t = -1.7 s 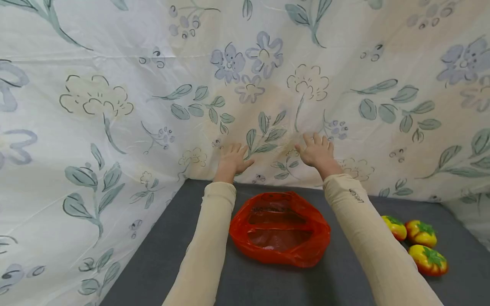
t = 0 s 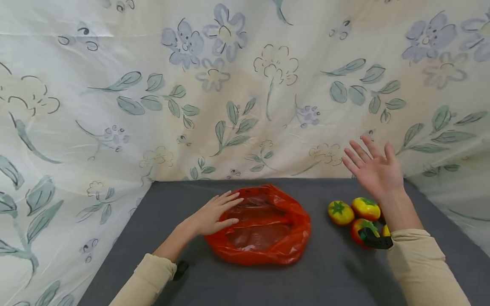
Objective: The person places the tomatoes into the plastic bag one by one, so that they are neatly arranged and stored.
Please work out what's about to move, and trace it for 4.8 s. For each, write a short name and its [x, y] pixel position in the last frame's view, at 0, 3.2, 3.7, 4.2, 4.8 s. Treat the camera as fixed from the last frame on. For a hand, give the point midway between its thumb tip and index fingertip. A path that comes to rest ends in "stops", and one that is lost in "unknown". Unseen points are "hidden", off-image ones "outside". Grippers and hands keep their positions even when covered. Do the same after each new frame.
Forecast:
red-yellow tomato: hidden [388, 201] [395, 189] [375, 172] [332, 164]
right hand: [377, 137] [396, 195] [406, 183] [381, 165] [337, 157]

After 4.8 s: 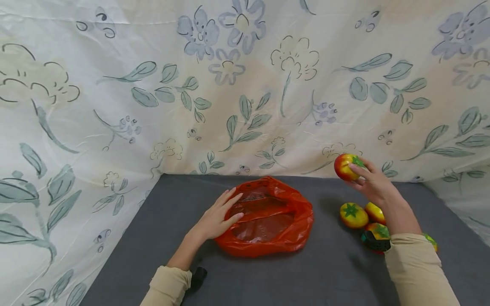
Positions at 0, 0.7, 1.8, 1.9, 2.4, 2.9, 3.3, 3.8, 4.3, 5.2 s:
red-yellow tomato: [349, 167] [304, 170] [267, 188] [264, 189] [254, 198] [248, 202] [243, 205] [240, 209] stops
right hand: [355, 160] [307, 162] [268, 182] [265, 184] [253, 193] [247, 196] [243, 199] [241, 202] [249, 197] [300, 172]

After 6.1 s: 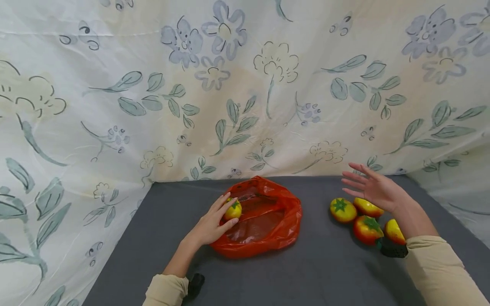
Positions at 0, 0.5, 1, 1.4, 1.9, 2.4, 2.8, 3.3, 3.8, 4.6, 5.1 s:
red-yellow tomato: [399, 232] [399, 232] [399, 232] [399, 232] [399, 232] [399, 232] [399, 232] [398, 229] [398, 231] [411, 227] [410, 204]
right hand: [356, 166] [393, 172] [428, 187] [438, 199] [436, 208] [424, 217] [412, 220] [402, 226] [404, 228] [423, 224] [424, 202]

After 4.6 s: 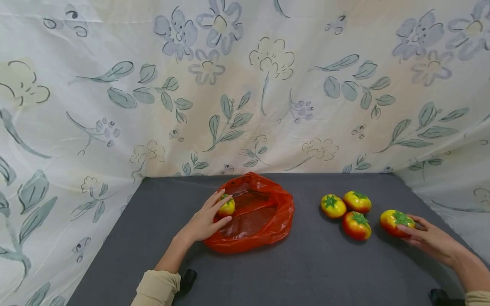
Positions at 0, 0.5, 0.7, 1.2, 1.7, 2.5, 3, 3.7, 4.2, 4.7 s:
red-yellow tomato: [397, 224] [398, 201] [393, 191] [371, 179] [342, 175] [298, 183] [284, 185] [263, 195] [242, 215] [233, 218]
right hand: [408, 221] [410, 199] [403, 188] [377, 176] [351, 172] [304, 179] [289, 181] [268, 192] [245, 209] [235, 215]

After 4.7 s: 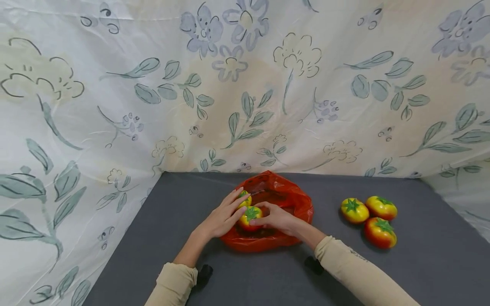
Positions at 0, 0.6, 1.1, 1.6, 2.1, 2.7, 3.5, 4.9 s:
right hand: [253, 215] [248, 217] [247, 219] [252, 215] [270, 189] [298, 169] [346, 161] [393, 165]

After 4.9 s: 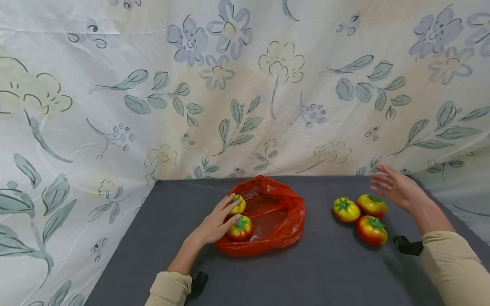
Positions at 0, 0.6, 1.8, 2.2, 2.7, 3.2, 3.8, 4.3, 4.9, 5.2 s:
red-yellow tomato: [372, 206] [372, 206] [372, 206] [372, 206] [372, 206] [371, 205] [378, 203] [381, 192] [370, 177] [361, 174]
right hand: [381, 165] [396, 170] [396, 191] [393, 195] [381, 198] [379, 202] [389, 199] [390, 189] [379, 173] [371, 170]

